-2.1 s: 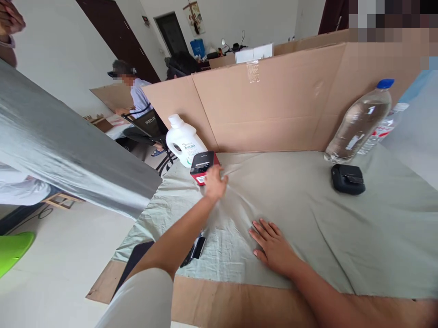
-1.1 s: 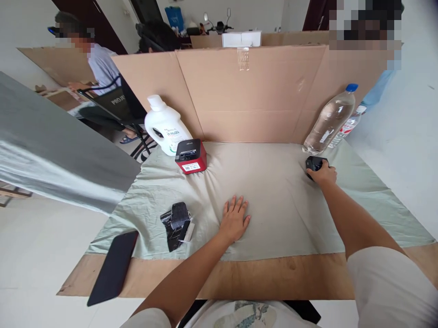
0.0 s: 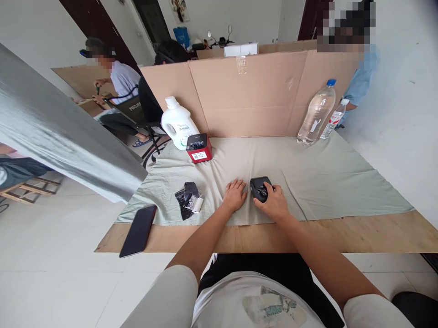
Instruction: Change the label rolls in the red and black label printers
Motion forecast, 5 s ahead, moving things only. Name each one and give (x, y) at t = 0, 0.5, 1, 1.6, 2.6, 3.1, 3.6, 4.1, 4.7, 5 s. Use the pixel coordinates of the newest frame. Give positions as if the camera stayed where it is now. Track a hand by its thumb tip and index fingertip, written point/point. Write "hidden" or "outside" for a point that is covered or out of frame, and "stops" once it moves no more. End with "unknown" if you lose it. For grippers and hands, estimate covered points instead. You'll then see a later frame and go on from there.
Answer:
black label roll with crinkled tail: hidden hidden hidden hidden (260, 187) (261, 187) (226, 198) (205, 215) stops
white label roll with black tail: (195, 204) (195, 204) (195, 204) (195, 204) (195, 204) (195, 204) (195, 204) (194, 208) (243, 180) (260, 185)
left hand: (246, 191)/(246, 184) (241, 190)/(244, 183) (247, 191)/(250, 180) (247, 191)/(248, 181) (256, 184)/(259, 185) (262, 190)/(260, 186) (226, 195)/(225, 190) (197, 210)/(192, 211) (238, 182)/(240, 179) (251, 186)/(257, 182)
right hand: (255, 197)/(264, 182) (253, 205)/(258, 192) (260, 193)/(262, 178) (263, 190)/(268, 177) (270, 184)/(266, 178) stops

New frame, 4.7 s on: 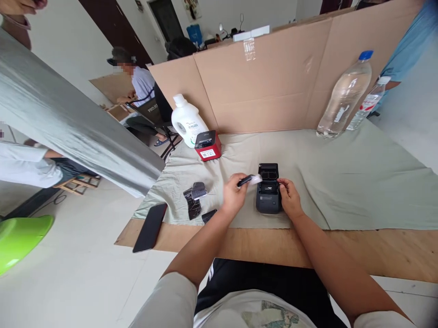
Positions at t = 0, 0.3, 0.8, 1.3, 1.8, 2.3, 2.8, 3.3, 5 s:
small black label printer: (268, 195) (270, 197) (270, 198) (270, 199) (270, 199) (267, 193) (267, 195) (269, 195) (331, 146)
white label roll with black tail: (250, 179) (270, 185) (271, 185) (270, 185) (271, 188) (269, 189) hidden hidden hidden
left hand: (245, 182)/(247, 179) (260, 186)/(267, 183) (260, 187)/(269, 183) (268, 189)/(273, 183) (266, 189)/(273, 189) (272, 200)/(270, 193) (260, 181)/(265, 174) (263, 198)/(265, 184) (209, 147)/(210, 146)
right hand: (281, 184)/(278, 180) (281, 184)/(278, 180) (278, 186)/(275, 182) (282, 184)/(278, 181) (282, 183)/(278, 182) (273, 193)/(272, 197) (269, 198)/(272, 202) (267, 195)/(270, 191) (247, 148)/(250, 139)

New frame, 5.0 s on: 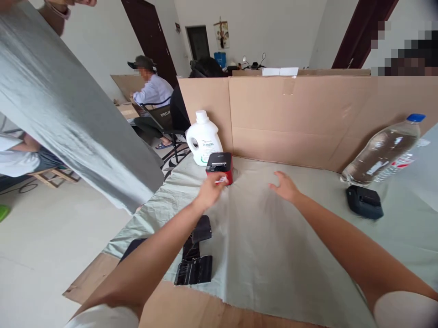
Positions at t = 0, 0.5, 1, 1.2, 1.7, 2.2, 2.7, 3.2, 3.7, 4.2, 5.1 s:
red label printer with black lid: (220, 169) (227, 171) (297, 217) (297, 218) (296, 217) (296, 220) (294, 222) (298, 224) (298, 221) stops
black label roll with long printed tail: hidden hidden hidden hidden hidden (299, 214) (300, 212) (300, 207) (232, 207) (217, 264) (235, 239)
black label roll with white core: (191, 250) (191, 250) (191, 250) (191, 250) (191, 250) (191, 250) (191, 250) (191, 250) (191, 250) (210, 248) (270, 245)
left hand: (231, 181)/(230, 178) (219, 166)/(221, 165) (286, 219)/(279, 207) (285, 222)/(278, 209) (286, 223)/(283, 193) (284, 222)/(287, 199) (303, 219)/(302, 215) (300, 217)/(305, 207) (235, 202)/(233, 199) (218, 266)/(225, 256) (281, 252)/(284, 234)

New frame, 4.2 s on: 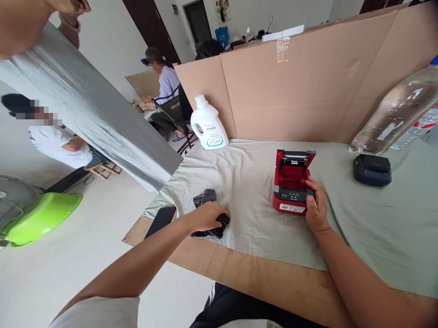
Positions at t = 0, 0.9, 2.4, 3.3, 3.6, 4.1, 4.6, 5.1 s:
red label printer with black lid: (293, 190) (292, 188) (294, 184) (293, 186) (291, 188) (262, 166) (225, 150) (225, 150)
black label roll with long printed tail: (220, 223) (230, 200) stops
black label roll with white core: (214, 210) (255, 200) (295, 193) hidden hidden hidden hidden hidden
left hand: (220, 224)/(227, 218) (256, 202)/(265, 192) (289, 196)/(287, 180) (282, 193)/(277, 177) (276, 178)/(281, 178) (251, 157)/(254, 156) (215, 145)/(216, 145) (267, 178)/(267, 170)
right hand: (309, 196)/(306, 182) (308, 195)/(307, 182) (288, 203)/(298, 197) (298, 203)/(313, 183) (317, 188)/(305, 187) (293, 195)/(294, 184) (290, 197)/(288, 188) (292, 192)/(291, 188)

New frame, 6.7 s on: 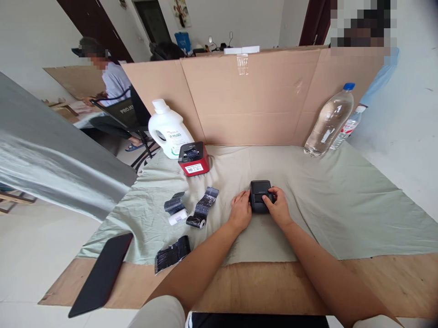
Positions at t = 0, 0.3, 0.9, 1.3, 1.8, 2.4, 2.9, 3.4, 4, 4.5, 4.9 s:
white label roll with black tail: hidden hidden hidden hidden (262, 189) (262, 189) (263, 187) (263, 186) (215, 242) (221, 247) (221, 247)
black label roll with long printed tail: (200, 213) (200, 213) (200, 213) (200, 213) (200, 213) (200, 213) (200, 213) (200, 213) (200, 213) (202, 215) (245, 211)
left hand: (248, 204)/(252, 190) (246, 196)/(248, 187) (252, 195)/(254, 179) (250, 195)/(253, 181) (254, 184)/(250, 184) (256, 184)/(260, 179) (265, 191)/(264, 191) (263, 189)/(265, 184) (214, 238)/(219, 233) (192, 229)/(205, 220) (242, 206)/(249, 200)
right hand: (265, 195)/(268, 190) (266, 197)/(268, 185) (265, 197)/(270, 184) (266, 196)/(271, 186) (267, 195)/(270, 187) (271, 193)/(270, 187) (271, 193)/(270, 187) (268, 195)/(269, 187) (267, 195)/(268, 187) (267, 195)/(269, 187) (261, 203)/(268, 187)

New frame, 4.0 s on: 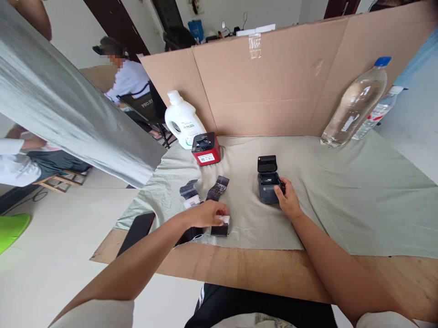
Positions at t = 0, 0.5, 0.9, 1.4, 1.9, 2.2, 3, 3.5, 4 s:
black label roll with long printed tail: (215, 193) (213, 201) (252, 198) (272, 180) (271, 185) (272, 195) (272, 198) stops
left hand: (223, 222)/(227, 218) (204, 213)/(216, 206) (249, 193)/(257, 189) (269, 180)/(271, 174) (262, 177)/(261, 167) (264, 180)/(262, 169) (260, 178)/(267, 178) (259, 190)/(269, 179) (257, 192)/(270, 180)
right hand: (276, 186)/(278, 178) (276, 186)/(279, 178) (270, 192)/(277, 177) (271, 192)/(277, 182) (269, 200)/(275, 188) (277, 200)/(273, 191) (287, 190)/(282, 183) (284, 191)/(273, 181) (283, 194)/(272, 183)

